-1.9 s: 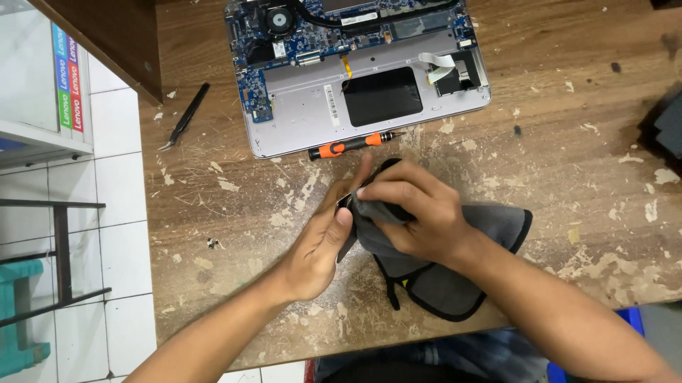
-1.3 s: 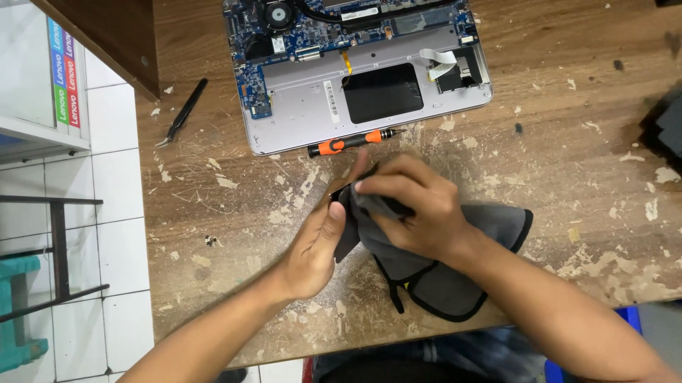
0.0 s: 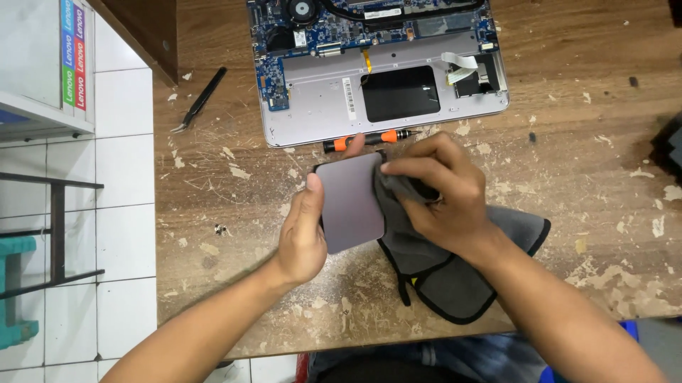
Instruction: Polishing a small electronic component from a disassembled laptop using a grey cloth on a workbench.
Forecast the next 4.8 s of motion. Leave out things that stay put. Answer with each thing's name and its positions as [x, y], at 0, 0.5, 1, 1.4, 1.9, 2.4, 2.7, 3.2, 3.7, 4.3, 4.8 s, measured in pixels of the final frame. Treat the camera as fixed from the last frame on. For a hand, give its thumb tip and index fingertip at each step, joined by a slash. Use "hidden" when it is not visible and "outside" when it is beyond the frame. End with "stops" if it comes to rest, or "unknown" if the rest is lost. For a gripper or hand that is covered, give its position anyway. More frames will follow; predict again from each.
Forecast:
silver laptop touchpad module: [351, 203] [362, 214] [362, 230] [363, 232] [361, 206] [351, 209] [351, 197] [358, 197] [350, 200] [340, 194] [341, 200]
grey cloth with black trim: [448, 255] [453, 256] [452, 267] [454, 270] [456, 271] [456, 265] [458, 280] [462, 285] [456, 272] [458, 273] [456, 268]
left hand: [314, 179]/[362, 144] [338, 189]/[382, 159] [353, 197]/[395, 171] [348, 195]/[408, 190] [340, 198]/[386, 157] [306, 192]/[369, 161] [306, 187]/[371, 154] [324, 192]/[381, 160] [319, 195]/[379, 155] [291, 177]/[365, 143] [298, 175]/[362, 175]
right hand: [393, 172]/[389, 165] [384, 178]/[385, 169] [370, 197]/[356, 189] [369, 212]/[354, 210] [356, 228]/[355, 220] [370, 198]/[364, 191] [355, 233]/[344, 241] [360, 233]/[348, 238] [355, 222]/[356, 214] [351, 222]/[348, 221] [366, 209]/[362, 208]

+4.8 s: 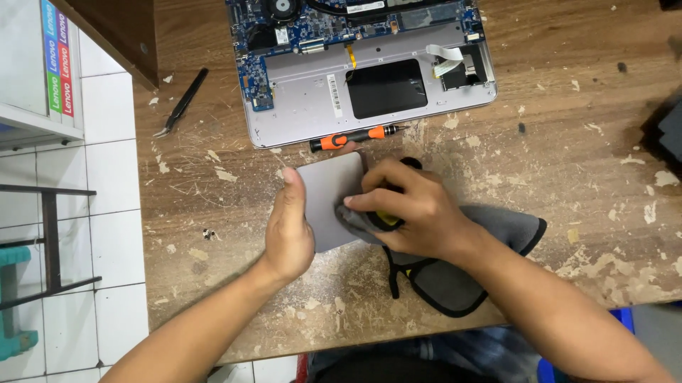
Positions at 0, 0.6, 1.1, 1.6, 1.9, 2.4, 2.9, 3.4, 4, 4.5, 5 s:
silver laptop touchpad module: [330, 200] [334, 205] [352, 216] [352, 182] [357, 170] [356, 183] [348, 193] [360, 202] [366, 184] [378, 177] [382, 181]
grey cloth with black trim: [448, 265] [448, 258] [444, 252] [442, 239] [444, 229] [451, 229] [444, 229] [452, 232] [456, 236] [457, 230] [461, 234]
left hand: [284, 176]/[351, 174] [278, 174]/[331, 171] [311, 184]/[369, 193] [310, 146]/[361, 140] [312, 132]/[366, 121] [307, 141]/[341, 165] [325, 142]/[355, 193] [338, 152]/[362, 199] [342, 143]/[366, 157] [345, 138]/[386, 158] [361, 152]/[391, 190]
right hand: [356, 208]/[351, 208] [356, 195]/[361, 187] [369, 172]/[372, 163] [371, 145]/[378, 137] [382, 130]/[386, 122] [386, 164]/[385, 142] [390, 143]/[391, 129] [396, 144]/[394, 132] [388, 154]/[389, 142] [408, 127]/[424, 125] [411, 133]/[414, 130]

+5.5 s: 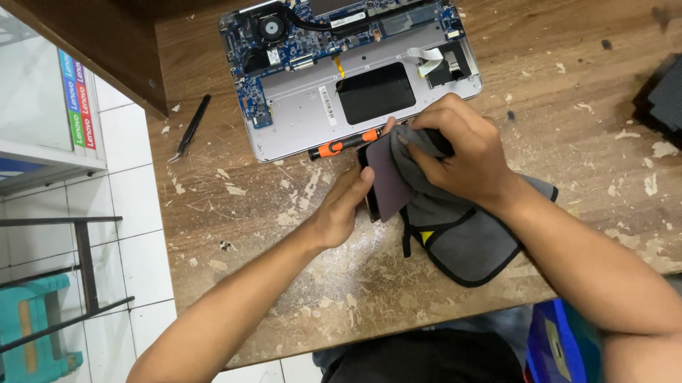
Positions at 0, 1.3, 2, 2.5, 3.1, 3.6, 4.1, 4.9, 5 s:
silver laptop touchpad module: [388, 180] [391, 183] [368, 174] [358, 163] [370, 171] [363, 169] [361, 169] [375, 182] [383, 189]
left hand: [369, 166]/[409, 158] [387, 187]/[410, 152] [333, 147]/[384, 119] [321, 146]/[364, 114] [323, 148]/[367, 172] [310, 140]/[360, 156] [304, 149]/[355, 162] [345, 152]/[373, 199] [350, 158]/[376, 205]
right hand: [404, 133]/[410, 127] [399, 129]/[404, 120] [382, 156]/[376, 148] [386, 165]/[378, 159] [385, 157]/[388, 149] [381, 169]/[386, 161] [387, 176]/[389, 168] [391, 168]/[395, 163] [395, 144]/[402, 140]

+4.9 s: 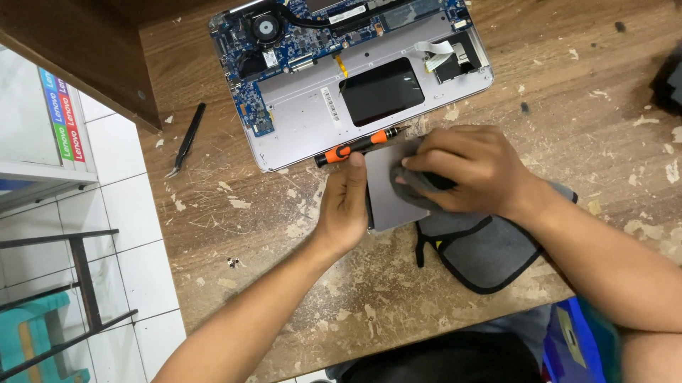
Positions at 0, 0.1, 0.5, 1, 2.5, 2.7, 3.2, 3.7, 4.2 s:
silver laptop touchpad module: [390, 191] [399, 198] [393, 194] [404, 196] [374, 149] [373, 144] [374, 154] [379, 159] [385, 172]
grey cloth with black trim: [478, 230] [478, 228] [478, 231] [480, 229] [484, 225] [486, 232] [486, 228] [486, 225] [493, 226]
left hand: [356, 162]/[387, 209] [363, 168]/[391, 214] [368, 169]/[389, 213] [374, 187]/[425, 185] [339, 156]/[379, 156] [338, 159]/[371, 165] [357, 148]/[380, 169] [357, 145]/[379, 165] [362, 159]/[385, 182]
right hand: [404, 174]/[409, 169] [408, 149]/[416, 145] [398, 176]/[401, 175] [397, 166]/[403, 159] [402, 162]/[411, 157] [398, 185]/[403, 180] [402, 173]/[405, 161] [417, 155]/[422, 144] [408, 160]/[416, 139]

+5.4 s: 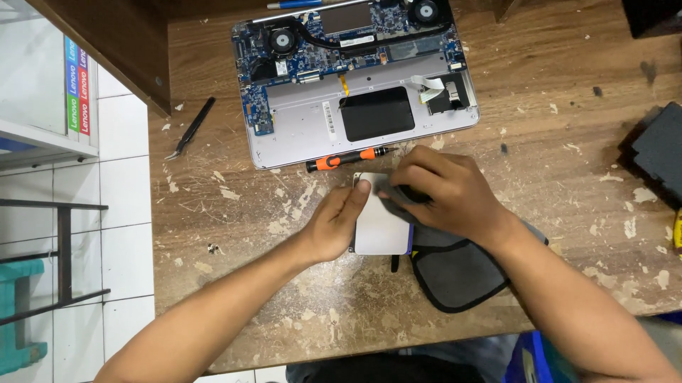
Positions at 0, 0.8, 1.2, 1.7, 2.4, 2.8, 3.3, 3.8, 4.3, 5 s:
silver laptop touchpad module: [380, 219] [379, 205] [368, 190] [367, 199] [368, 182] [378, 193] stops
grey cloth with black trim: [457, 251] [453, 245] [450, 239] [450, 242] [448, 237] [448, 239] [446, 242] [448, 248] [446, 240] [449, 246]
left hand: [364, 184]/[382, 225] [355, 179]/[382, 215] [324, 165]/[371, 183] [334, 171]/[379, 167] [347, 184]/[387, 181] [375, 197]/[399, 198] [379, 196]/[402, 180] [383, 197]/[405, 182] [381, 198]/[404, 184] [371, 185]/[396, 199]
right hand: [387, 190]/[390, 184] [400, 163]/[408, 154] [421, 154]/[432, 149] [404, 175]/[394, 156] [416, 159]/[405, 148] [405, 159]/[399, 151] [391, 176]/[392, 166] [395, 181]/[391, 177] [410, 157]/[405, 153] [387, 181]/[380, 175]

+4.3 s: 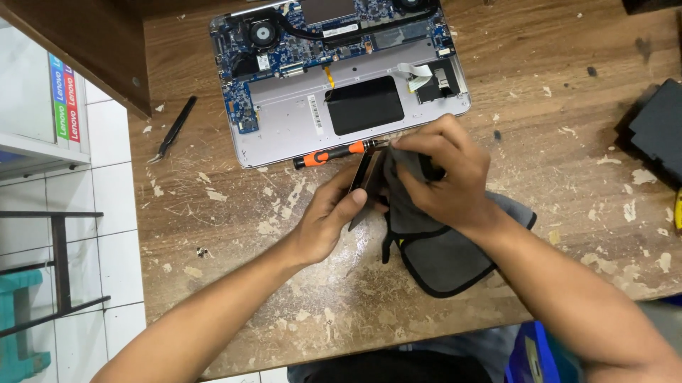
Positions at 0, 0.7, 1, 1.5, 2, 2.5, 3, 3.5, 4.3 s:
silver laptop touchpad module: [365, 184] [366, 181] [369, 189] [379, 199] [365, 181] [361, 177] [368, 187] [352, 175] [346, 170]
left hand: [368, 191]/[393, 175] [359, 178]/[386, 191] [374, 201]/[383, 161] [387, 220]/[390, 174] [360, 199]/[365, 160] [361, 190]/[367, 160] [356, 200]/[371, 163] [330, 185]/[356, 157] [312, 168]/[349, 146]
right hand: [397, 147]/[391, 143] [375, 173]/[366, 167] [379, 168]/[379, 158] [396, 143]/[400, 134] [390, 149]/[385, 137] [378, 176]/[371, 168] [391, 151]/[388, 139] [385, 161]/[376, 153] [386, 166]/[380, 155]

